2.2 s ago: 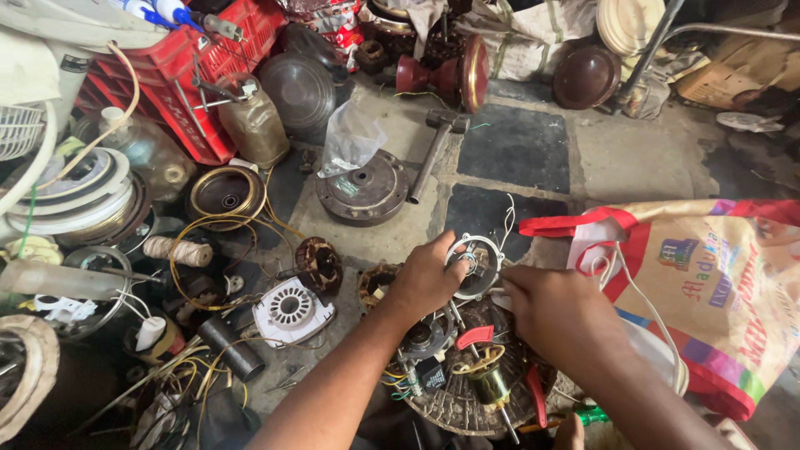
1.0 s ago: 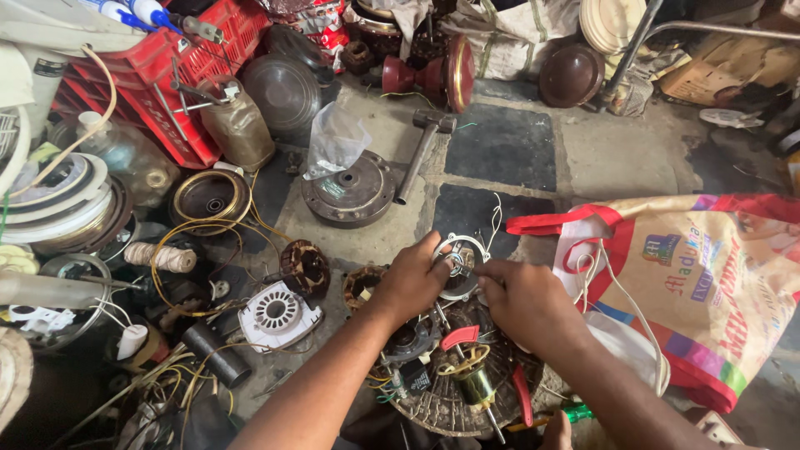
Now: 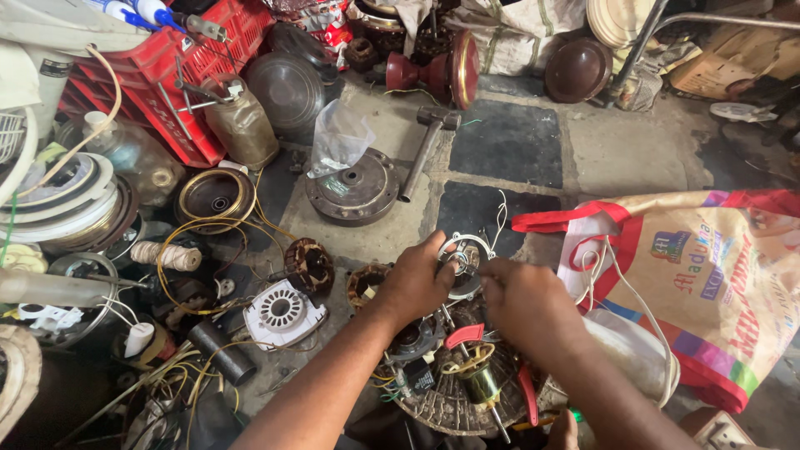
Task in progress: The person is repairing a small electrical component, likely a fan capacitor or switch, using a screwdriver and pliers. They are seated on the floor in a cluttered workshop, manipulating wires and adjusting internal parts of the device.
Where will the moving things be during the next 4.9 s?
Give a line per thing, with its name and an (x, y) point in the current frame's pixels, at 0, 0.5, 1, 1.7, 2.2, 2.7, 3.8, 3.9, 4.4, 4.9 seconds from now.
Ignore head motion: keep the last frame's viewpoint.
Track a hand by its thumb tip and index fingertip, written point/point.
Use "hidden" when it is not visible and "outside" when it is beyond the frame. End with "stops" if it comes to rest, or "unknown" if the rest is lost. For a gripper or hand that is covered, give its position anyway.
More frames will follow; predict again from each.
small green-handled screwdriver: (481, 275) (507, 298) (500, 296) (499, 295) (481, 286) (476, 275) (479, 276) (480, 277) (484, 283) (480, 277)
right hand: (487, 277)/(485, 273) (504, 303)/(503, 280) (492, 301)/(491, 280) (495, 301)/(492, 280) (490, 307)/(484, 288) (495, 304)/(491, 291) (480, 282)/(477, 278) (490, 292)/(490, 291) (494, 300)/(492, 282) (488, 293)/(483, 279)

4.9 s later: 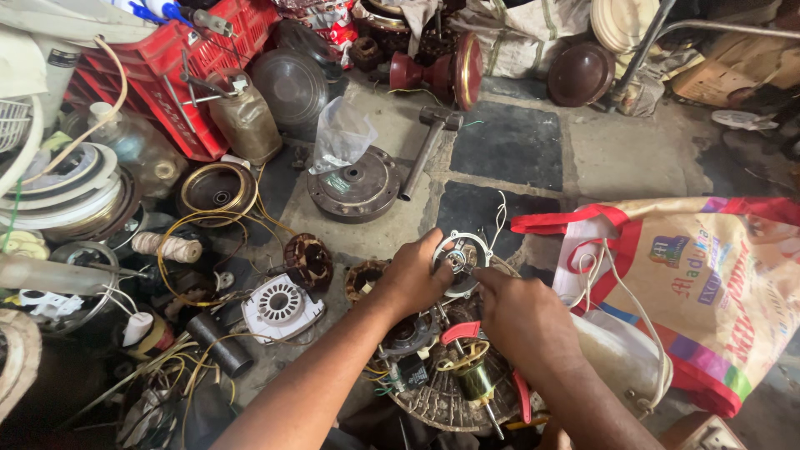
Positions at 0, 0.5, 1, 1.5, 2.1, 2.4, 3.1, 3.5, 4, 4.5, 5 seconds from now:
right hand: (484, 290)/(480, 277) (495, 297)/(478, 258) (489, 300)/(479, 274) (488, 292)/(485, 276) (492, 290)/(484, 279) (481, 292)/(466, 273) (493, 297)/(488, 275) (486, 301)/(482, 279) (491, 282)/(480, 265) (483, 282)/(473, 263) (483, 294)/(480, 269)

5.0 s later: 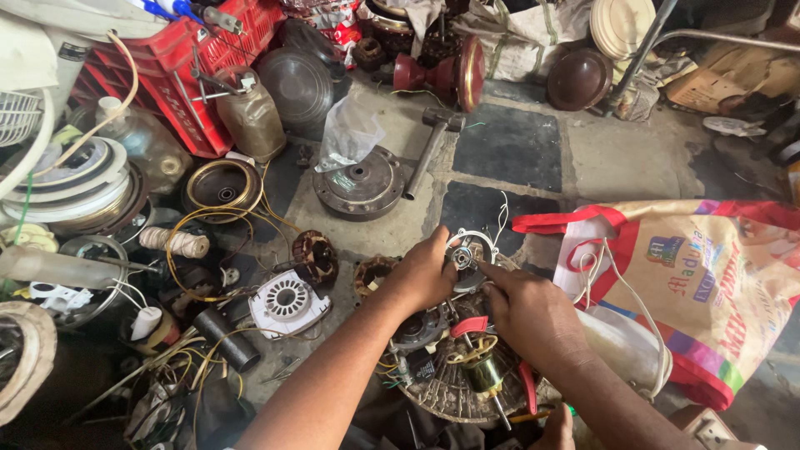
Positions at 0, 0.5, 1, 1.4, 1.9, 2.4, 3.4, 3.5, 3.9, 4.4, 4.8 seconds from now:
right hand: (488, 290)/(485, 267) (489, 294)/(483, 273) (493, 292)/(490, 274) (490, 291)/(485, 269) (485, 272)/(476, 264) (498, 279)/(490, 261) (489, 287)/(483, 271) (497, 291)/(489, 270) (488, 289)/(482, 269) (482, 287)/(476, 270) (483, 293)/(478, 272)

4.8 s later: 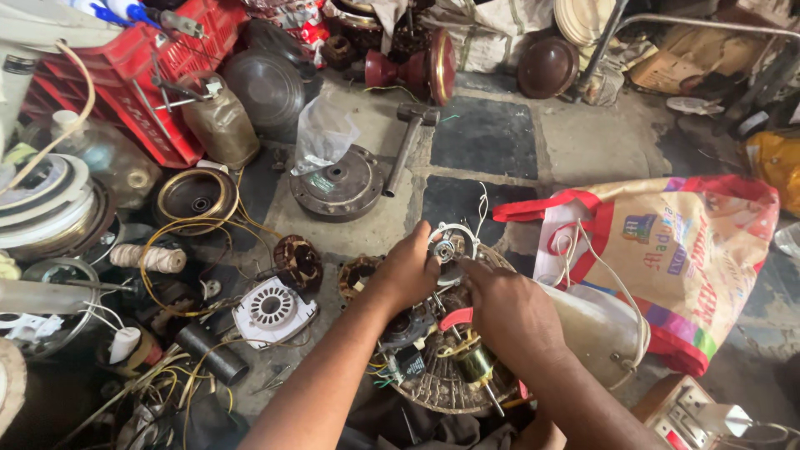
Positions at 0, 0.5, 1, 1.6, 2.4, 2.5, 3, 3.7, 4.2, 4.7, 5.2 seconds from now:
small green-handled screwdriver: (461, 269) (465, 271) (464, 269) (475, 268) (503, 331) (497, 340) (503, 376) hidden hidden hidden hidden
red-handled pliers: (470, 324) (470, 324) (470, 324) (470, 324) (470, 324) (470, 324) (470, 324) (470, 324) (494, 312) (472, 426) (492, 429)
small curved beige felt strip: hidden hidden hidden hidden hidden hidden hidden (427, 449) (396, 444) (438, 402) (459, 404)
left hand: (435, 257)/(429, 231) (437, 259)/(431, 234) (438, 258)/(431, 233) (440, 259)/(434, 233) (489, 374)/(512, 352) (487, 388)/(515, 352) (487, 419)/(473, 413) outside/(416, 448) outside/(392, 422) (416, 414)/(426, 408) outside/(472, 449)
right hand: (468, 284)/(463, 264) (467, 283)/(466, 262) (471, 285)/(467, 262) (481, 277)/(472, 255) (490, 361)/(475, 350) (483, 362)/(471, 361) (489, 406)/(490, 397) (476, 446)/(471, 429) (510, 347)/(511, 340) outside/(515, 439) (572, 414)/(470, 404)

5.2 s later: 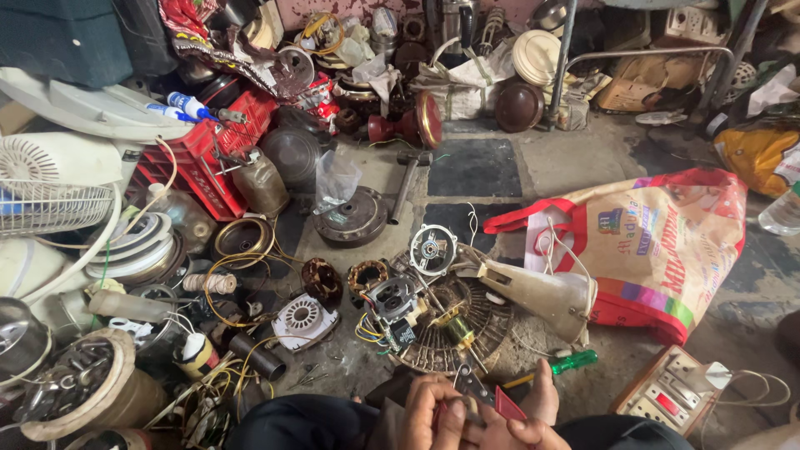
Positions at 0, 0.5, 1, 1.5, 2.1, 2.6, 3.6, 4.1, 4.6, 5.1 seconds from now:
red-handled pliers: (478, 392) (474, 386) (465, 407) (463, 408) (461, 423) (464, 414) (463, 376) (465, 383) (467, 391) (492, 349)
small curved beige felt strip: (428, 350) (436, 333) (436, 360) (435, 362) (441, 374) (434, 371) (424, 330) (425, 334) (422, 347) (385, 331)
left hand: (458, 404)/(456, 402) (429, 346)/(419, 336) (431, 363)/(422, 354) (432, 367)/(423, 359) (435, 374)/(432, 366) (415, 359)/(418, 354) (413, 331)/(428, 323) (417, 335)/(434, 331) (417, 344)/(429, 344) (375, 330)/(390, 325)
right hand: (541, 371)/(462, 380) (479, 449)/(468, 376) outside/(462, 375) outside/(451, 383) (511, 424)/(441, 409) (526, 367)/(437, 387) (470, 417)/(458, 334) (468, 423)/(452, 343) (468, 425)/(459, 367) (485, 369)/(504, 318)

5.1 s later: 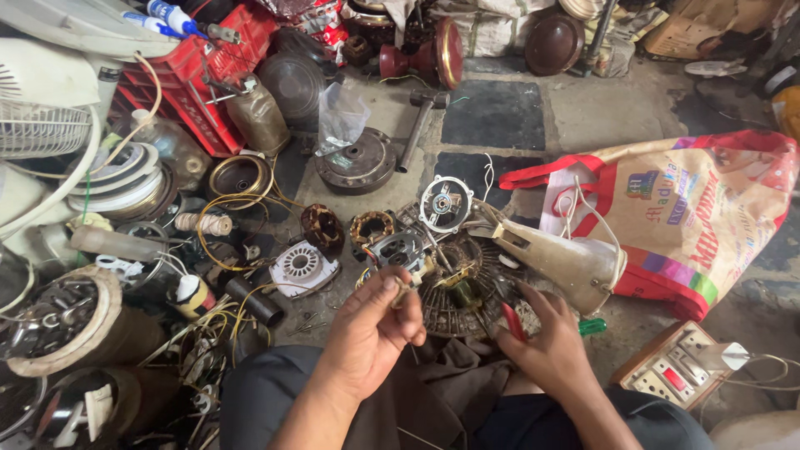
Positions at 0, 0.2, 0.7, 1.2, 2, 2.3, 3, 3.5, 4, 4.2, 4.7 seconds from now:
small green-handled screwdriver: (421, 439) (421, 439) (421, 439) (421, 439) (421, 439) (421, 439) (481, 317) (473, 231) (473, 228) (472, 226) (449, 217)
red-handled pliers: (509, 312) (487, 293) (484, 294) (485, 338) stops
small curved beige felt strip: (400, 288) (415, 287) (461, 267) (470, 265) (436, 207) hidden hidden hidden hidden hidden hidden
left hand: (388, 285)/(405, 282) (405, 296)/(418, 296) (449, 281)/(453, 273) (468, 263)/(458, 257) (432, 217)/(416, 191) (431, 211)/(421, 187) (431, 212)/(419, 193) (433, 208)/(425, 195) (432, 211)/(423, 195) (433, 211)/(424, 193) (434, 220)/(428, 197)
right hand: (499, 333)/(525, 282) (480, 309)/(505, 267) (481, 296)/(501, 265) (476, 277)/(480, 266) (442, 212)/(444, 205) (443, 212)/(451, 202) (485, 356)/(479, 326) (468, 238)/(464, 219) (472, 238)/(467, 220) (468, 235)/(462, 220) (463, 243)/(459, 238)

